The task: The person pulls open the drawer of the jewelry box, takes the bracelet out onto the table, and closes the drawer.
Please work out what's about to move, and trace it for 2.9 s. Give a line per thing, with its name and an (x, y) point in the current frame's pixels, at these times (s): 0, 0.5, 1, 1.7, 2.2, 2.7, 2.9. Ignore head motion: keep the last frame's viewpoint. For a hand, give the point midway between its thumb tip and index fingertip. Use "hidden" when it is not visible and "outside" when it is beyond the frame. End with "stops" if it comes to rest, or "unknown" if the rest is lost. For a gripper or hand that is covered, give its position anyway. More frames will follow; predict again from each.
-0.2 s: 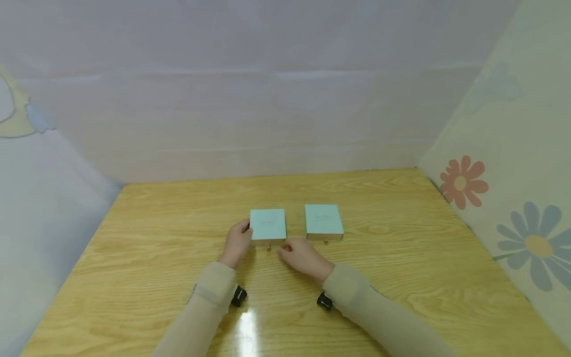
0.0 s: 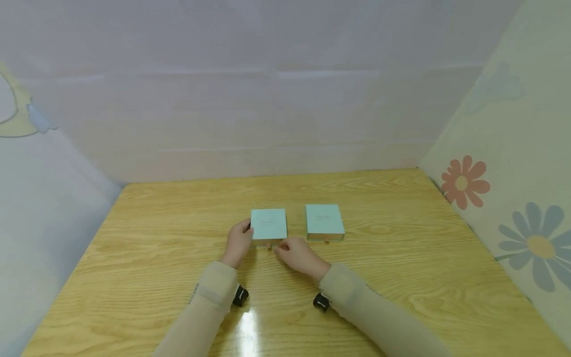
right hand: (282, 256) (280, 254) (276, 254) (272, 253) stops

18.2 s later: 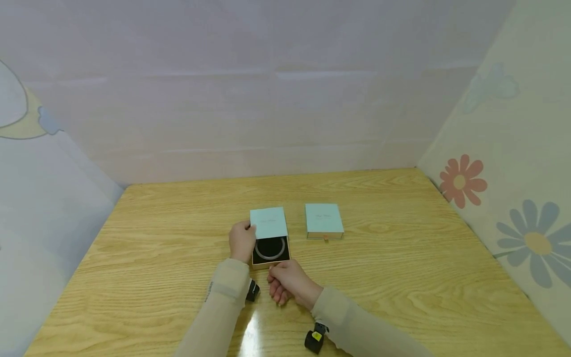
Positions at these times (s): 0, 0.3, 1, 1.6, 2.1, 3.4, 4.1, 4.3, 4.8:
right hand: (273, 279) (276, 271) (270, 253) (267, 256) (267, 262) (270, 261) (276, 257) (277, 257) (277, 248)

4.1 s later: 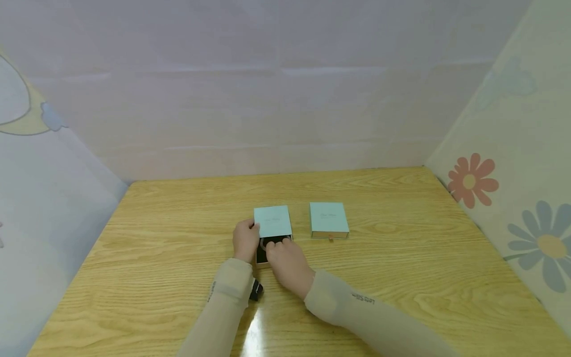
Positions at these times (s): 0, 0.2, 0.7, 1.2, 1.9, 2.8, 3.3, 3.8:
pale purple bangle bracelet: (272, 243) (273, 243) (273, 241) (278, 238) (283, 239) (294, 234) (301, 231) (312, 228)
right hand: (280, 256) (281, 256) (281, 247) (287, 239) (296, 235) (310, 227) (318, 226) (328, 223)

